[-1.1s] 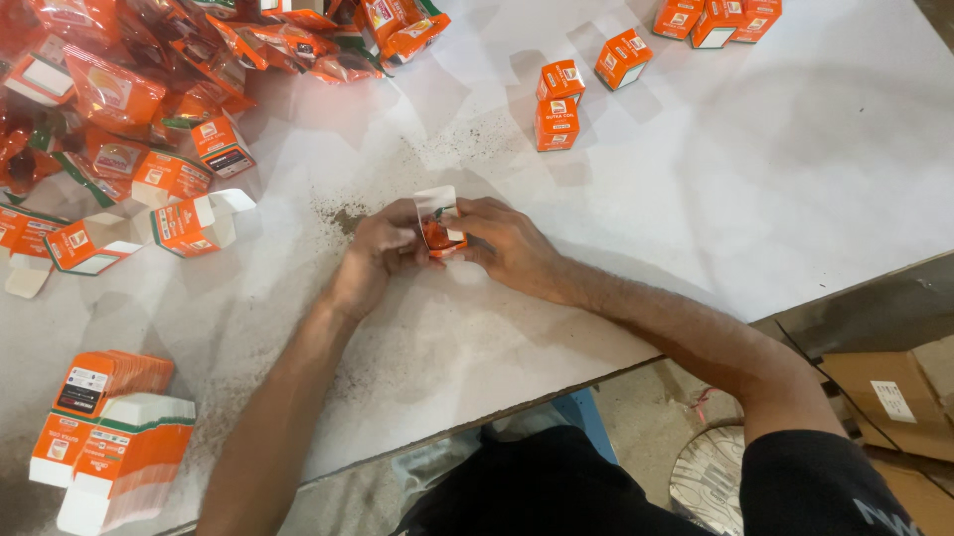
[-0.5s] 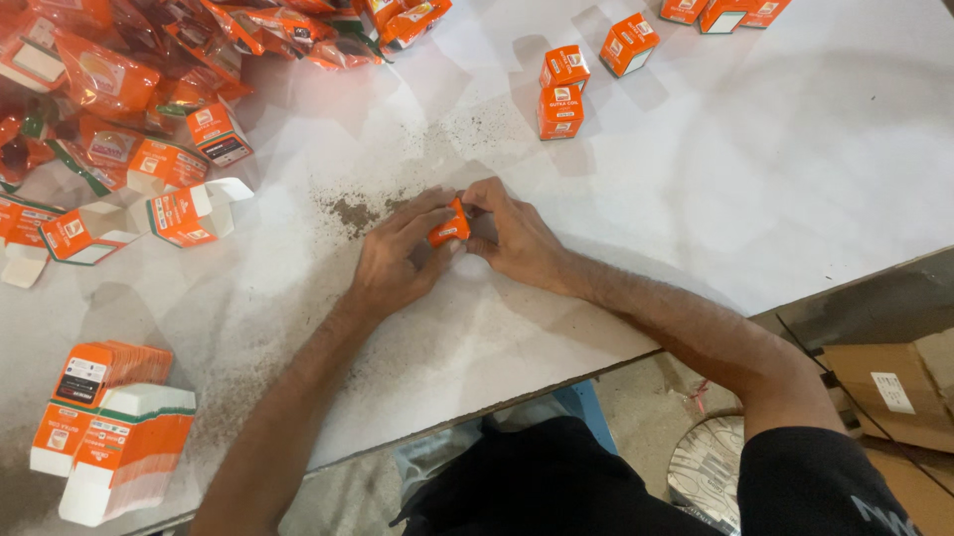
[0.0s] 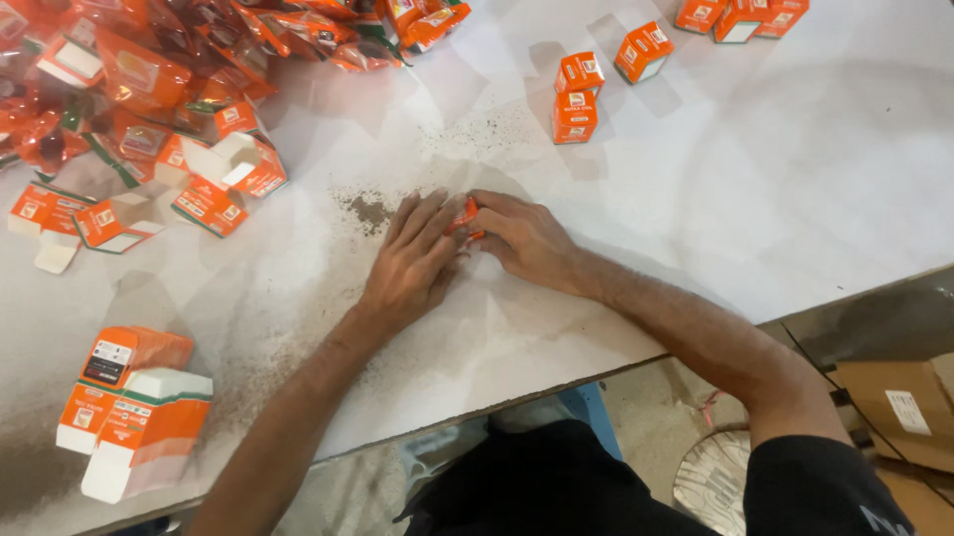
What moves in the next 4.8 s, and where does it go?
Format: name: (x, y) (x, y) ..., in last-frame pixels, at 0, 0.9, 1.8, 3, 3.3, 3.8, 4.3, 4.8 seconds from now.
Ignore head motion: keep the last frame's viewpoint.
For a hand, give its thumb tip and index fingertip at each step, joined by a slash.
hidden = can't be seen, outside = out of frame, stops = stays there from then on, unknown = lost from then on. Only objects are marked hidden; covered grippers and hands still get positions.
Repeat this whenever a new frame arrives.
small orange carton: (467, 220) (553, 90) stops
small orange carton: (241, 162) (474, 204) (466, 216) (459, 215) (458, 219) (464, 221) (492, 172) (554, 129)
small orange carton: (209, 205) (209, 205) (209, 205) (209, 205) (209, 205) (209, 205) (209, 205) (459, 184)
orange plastic pouch: (365, 55) (371, 52) (464, 219) (459, 211) (458, 220) hidden hidden hidden
left hand: (455, 257)/(464, 230) (394, 78)/(392, 22) (456, 233)/(456, 207) (452, 224)/(444, 214) (447, 208)/(448, 211) (461, 238)/(458, 219) (391, 234)/(379, 195) (466, 232)/(474, 204)
right hand: (481, 246)/(468, 222) (473, 237)/(480, 162) (467, 251)/(464, 202) (475, 246)/(459, 203) (474, 247)/(466, 214) (473, 244)/(487, 198) (510, 200)/(493, 164) (477, 216)/(472, 171)

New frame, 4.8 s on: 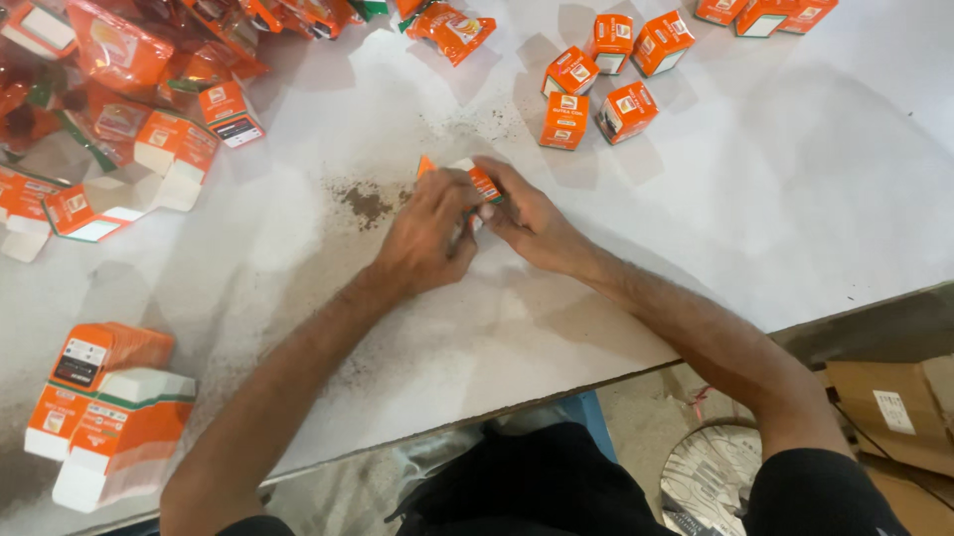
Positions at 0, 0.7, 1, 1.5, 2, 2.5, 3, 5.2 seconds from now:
small orange carton: (465, 185) (513, 178) (479, 201) (504, 220) (465, 214) (456, 226) (449, 229) (541, 79)
small orange carton: hidden hidden hidden (305, 84) (305, 84) (305, 84) (305, 84) (493, 166)
orange plastic pouch: (452, 31) (477, 87) (374, 142) (396, 231) (472, 242) (459, 230) (449, 231) hidden
left hand: (466, 227)/(476, 199) (460, 92)/(477, 59) (377, 162)/(349, 149) (415, 234)/(386, 231) (466, 258)/(454, 227) (459, 224)/(414, 182) (439, 237)/(458, 211) (374, 20)/outside
right hand: (478, 211)/(474, 162) (506, 209)/(527, 160) (466, 240)/(496, 212) (507, 256)/(502, 176) (461, 255)/(478, 213) (462, 267)/(460, 210) (474, 259)/(457, 214) (484, 202)/(502, 130)

